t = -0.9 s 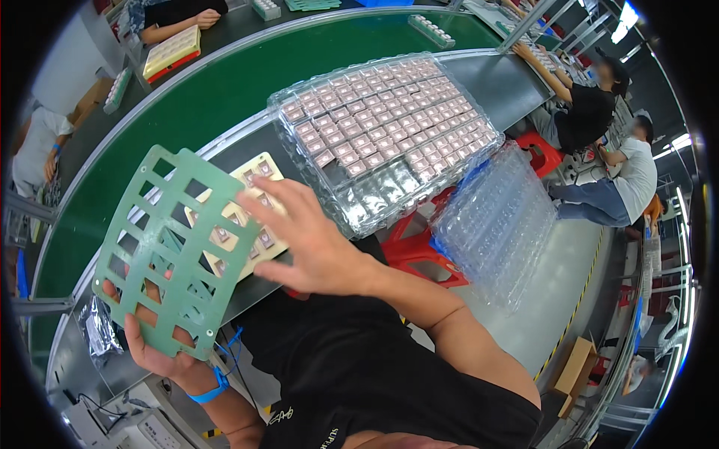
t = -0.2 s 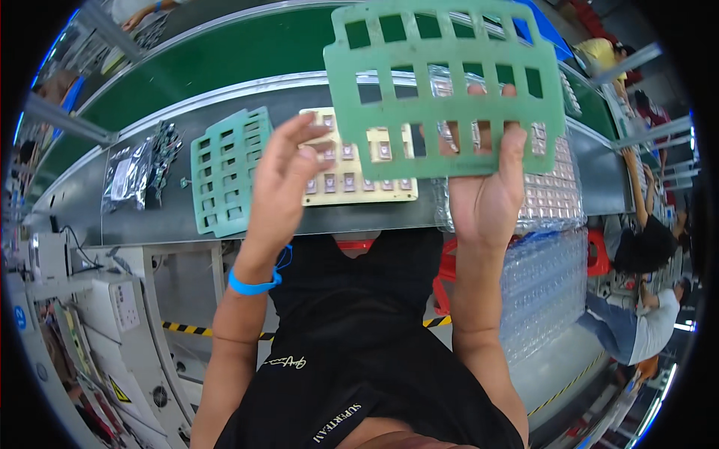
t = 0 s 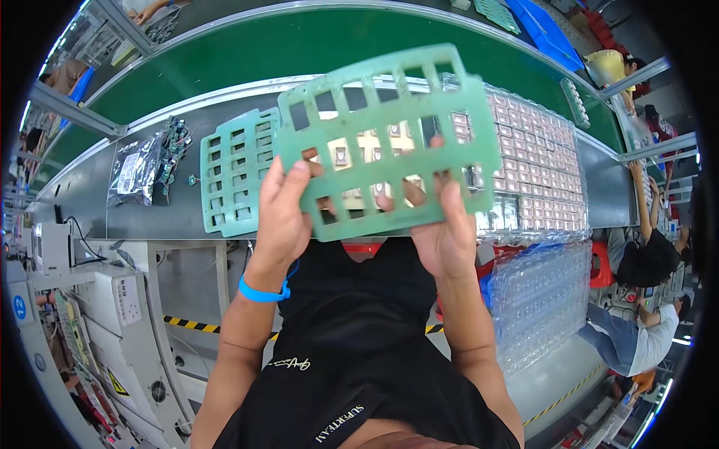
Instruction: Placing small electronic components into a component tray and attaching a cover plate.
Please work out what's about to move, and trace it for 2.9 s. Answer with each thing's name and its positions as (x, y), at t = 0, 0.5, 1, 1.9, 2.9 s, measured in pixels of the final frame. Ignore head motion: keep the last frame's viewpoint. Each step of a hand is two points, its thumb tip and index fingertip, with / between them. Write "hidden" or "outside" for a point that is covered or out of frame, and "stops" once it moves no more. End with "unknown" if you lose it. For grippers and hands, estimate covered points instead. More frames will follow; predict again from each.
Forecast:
green cover plate with rectangular cutouts: (385, 144) (410, 175) (426, 159) (370, 163) (369, 169)
left hand: (299, 160)/(314, 145) (310, 184)/(303, 143) (441, 401)/(413, 373) (295, 175)/(304, 161) (303, 172)/(309, 166)
right hand: (456, 180)/(430, 141) (497, 189)/(471, 171) (503, 188)/(483, 168) (444, 168)/(443, 153) (434, 173)/(437, 161)

